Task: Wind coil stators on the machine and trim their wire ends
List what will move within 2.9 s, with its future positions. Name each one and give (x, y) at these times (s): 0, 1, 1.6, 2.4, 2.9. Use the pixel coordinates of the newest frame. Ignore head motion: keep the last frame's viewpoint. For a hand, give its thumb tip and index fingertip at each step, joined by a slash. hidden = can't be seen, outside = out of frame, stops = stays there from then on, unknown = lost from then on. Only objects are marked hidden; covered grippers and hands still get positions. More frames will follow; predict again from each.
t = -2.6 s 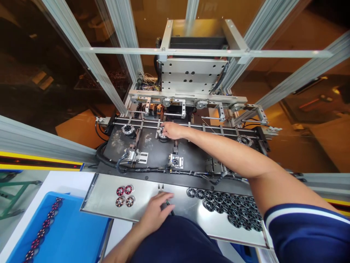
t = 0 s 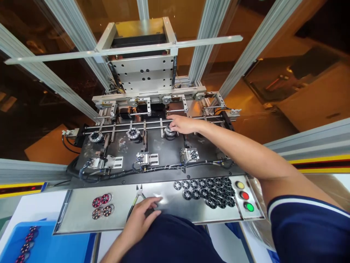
black unwound stator core: (187, 195) (187, 194) (174, 197) (147, 254) (148, 249)
left hand: (159, 211)/(162, 200) (182, 212)/(191, 198) (175, 207)/(176, 203) outside/(137, 242) outside/(148, 257)
right hand: (172, 128)/(172, 131) (170, 132)/(171, 134) (187, 134)/(169, 133) (156, 253)/outside outside

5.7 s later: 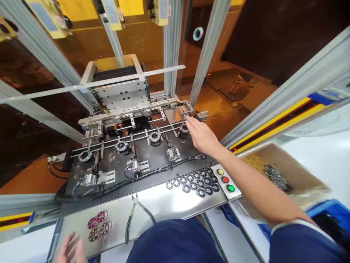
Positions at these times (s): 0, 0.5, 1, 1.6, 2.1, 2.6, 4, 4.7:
right hand: (194, 135)/(186, 125) (223, 203)/(228, 189) (224, 190)/(227, 177) (222, 189)/(224, 177) (222, 188)/(225, 177) stops

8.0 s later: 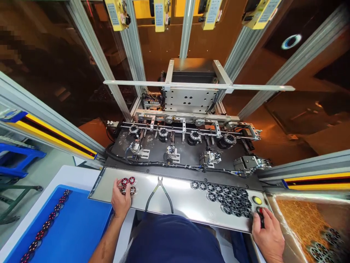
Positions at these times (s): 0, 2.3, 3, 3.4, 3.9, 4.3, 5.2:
left hand: (129, 184)/(116, 178) (124, 187)/(112, 181) (109, 170)/(100, 161) (136, 136)/(136, 129) (136, 137)/(137, 131) (134, 137)/(136, 131) (162, 141)/(162, 133)
right hand: (255, 215)/(260, 207) (216, 168)/(216, 157) (135, 134)/(136, 132) (137, 127)/(140, 126) (131, 123)/(133, 123) (168, 130)/(166, 130) (166, 132)/(168, 131)

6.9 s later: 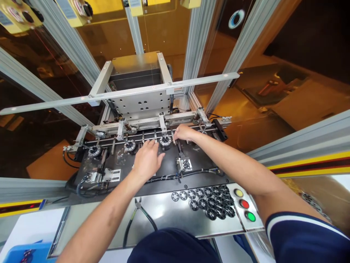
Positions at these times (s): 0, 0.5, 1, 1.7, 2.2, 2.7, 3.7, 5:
left hand: (162, 153)/(159, 144) (169, 154)/(168, 142) (169, 157)/(169, 142) (197, 147)/(203, 134) (198, 149)/(205, 136) (198, 149)/(205, 137) (198, 150)/(206, 136) (76, 255)/(77, 246)
right hand: (170, 138)/(172, 137) (162, 130)/(164, 128) (163, 136)/(165, 135) (205, 132)/(207, 131) (203, 132)/(205, 130) (209, 129)/(211, 127) (207, 128)/(209, 128) unknown

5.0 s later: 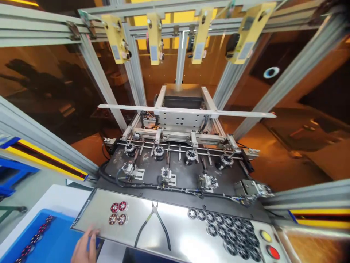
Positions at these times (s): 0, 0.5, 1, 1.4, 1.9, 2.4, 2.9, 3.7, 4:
copper-wound stator: (113, 219) (113, 219) (113, 219) (110, 221) outside outside outside outside outside

